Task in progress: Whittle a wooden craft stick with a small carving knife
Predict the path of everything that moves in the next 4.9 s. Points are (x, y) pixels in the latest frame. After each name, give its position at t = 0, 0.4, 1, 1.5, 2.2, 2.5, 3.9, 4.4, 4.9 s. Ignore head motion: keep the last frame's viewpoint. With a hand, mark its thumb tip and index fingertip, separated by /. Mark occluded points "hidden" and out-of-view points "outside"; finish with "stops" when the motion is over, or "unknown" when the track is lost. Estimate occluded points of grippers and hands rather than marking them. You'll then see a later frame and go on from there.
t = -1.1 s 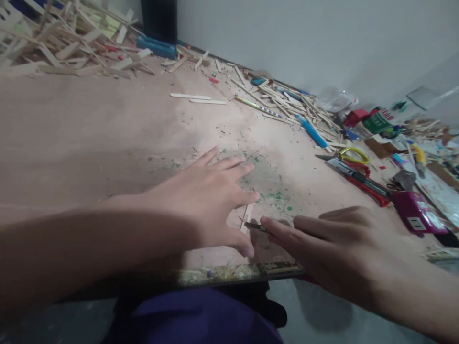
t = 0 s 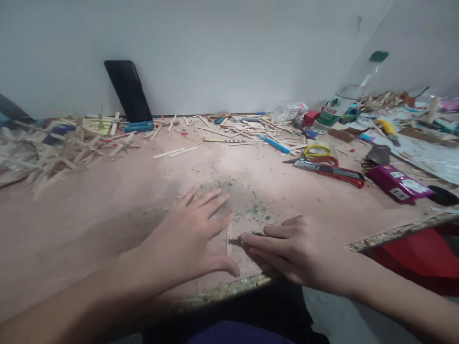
wooden craft stick: (229, 243) (229, 242) (227, 242) (231, 239) (238, 225) (235, 230) (236, 241) (240, 241) (241, 241)
small carving knife with wooden handle: (251, 246) (247, 245) (247, 245) (263, 237) (280, 223) (273, 229) hidden hidden (253, 236)
left hand: (239, 276)/(231, 218) (238, 277)/(230, 219) (240, 276)/(229, 218) (240, 250)/(232, 213) (223, 228)/(240, 233) (226, 227)/(238, 214) (240, 248)/(241, 213) (243, 252)/(240, 219) (244, 254)/(239, 215)
right hand: (253, 250)/(247, 249) (247, 249)/(242, 253) (246, 249)/(242, 250) (266, 237)/(247, 232) (280, 224)/(263, 219) (275, 232)/(260, 227) unknown

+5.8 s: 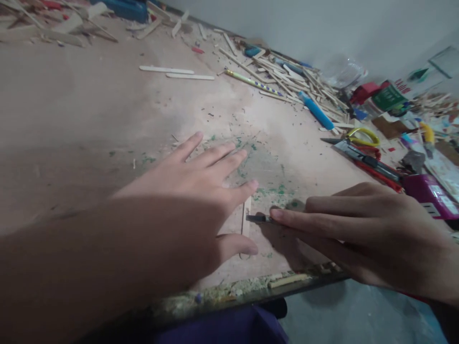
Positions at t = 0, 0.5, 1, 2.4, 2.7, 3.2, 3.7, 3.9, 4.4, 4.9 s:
wooden craft stick: (246, 222) (246, 220) (245, 220) (243, 217) (243, 219) (243, 219) (242, 215) stops
small carving knife with wooden handle: (283, 223) (271, 221) (279, 219) hidden (281, 216) (278, 217) (269, 209) (265, 213) (275, 217) (265, 209)
left hand: (260, 241)/(253, 185) (249, 236)/(253, 184) (252, 236)/(249, 189) (251, 236)/(248, 195) (251, 239)/(251, 186) (253, 242)/(249, 184) (246, 237)/(247, 194) (248, 235)/(245, 213) (246, 240)/(246, 185) (235, 235)/(245, 188)
right hand: (302, 227)/(270, 221) (288, 224)/(321, 262) (302, 219)/(284, 229) unknown

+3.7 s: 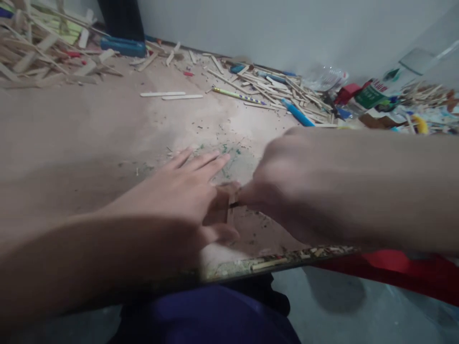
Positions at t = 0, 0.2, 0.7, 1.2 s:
small carving knife with wooden handle: (242, 203) (235, 205) (254, 210) (244, 205)
left hand: (234, 230)/(236, 194) (234, 227)/(233, 210) (233, 233)/(235, 187) (225, 229)/(234, 189)
right hand: (241, 206)/(263, 217) (226, 190)/(250, 217) (272, 218)/(253, 213) (265, 207)/(265, 216)

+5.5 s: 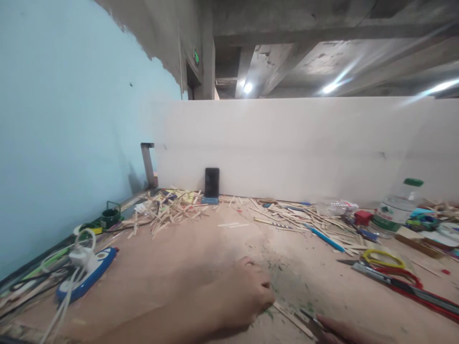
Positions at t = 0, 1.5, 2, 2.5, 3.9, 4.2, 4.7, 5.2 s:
wooden craft stick: (293, 320) hidden (278, 307) (278, 303) (267, 301) (268, 305) (273, 312) (275, 315)
small carving knife with wooden handle: hidden hidden hidden (299, 269) (302, 306) (295, 307) (287, 298) (283, 295)

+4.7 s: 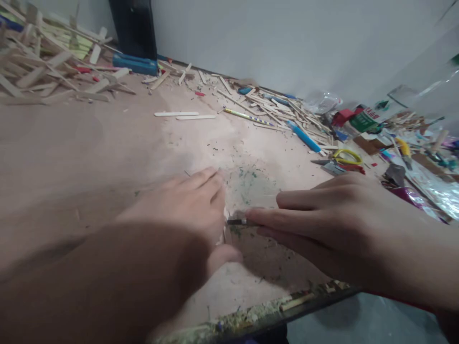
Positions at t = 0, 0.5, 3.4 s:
small carving knife with wooden handle: (257, 224) (253, 224) (294, 199)
left hand: (236, 246)/(224, 190) (234, 247)/(225, 193) (245, 272)/(217, 212)
right hand: (270, 226)/(275, 240) (262, 221)/(251, 233) (298, 202)/(271, 201)

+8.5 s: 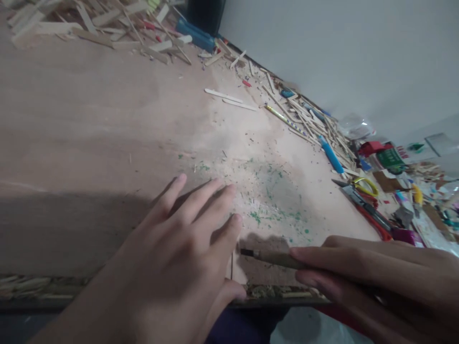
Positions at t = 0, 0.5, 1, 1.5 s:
small carving knife with wooden handle: hidden (278, 259) (274, 253) (274, 250)
left hand: (248, 259)/(246, 225) (247, 257)/(241, 225) (242, 261)/(242, 223) (239, 254)/(240, 224)

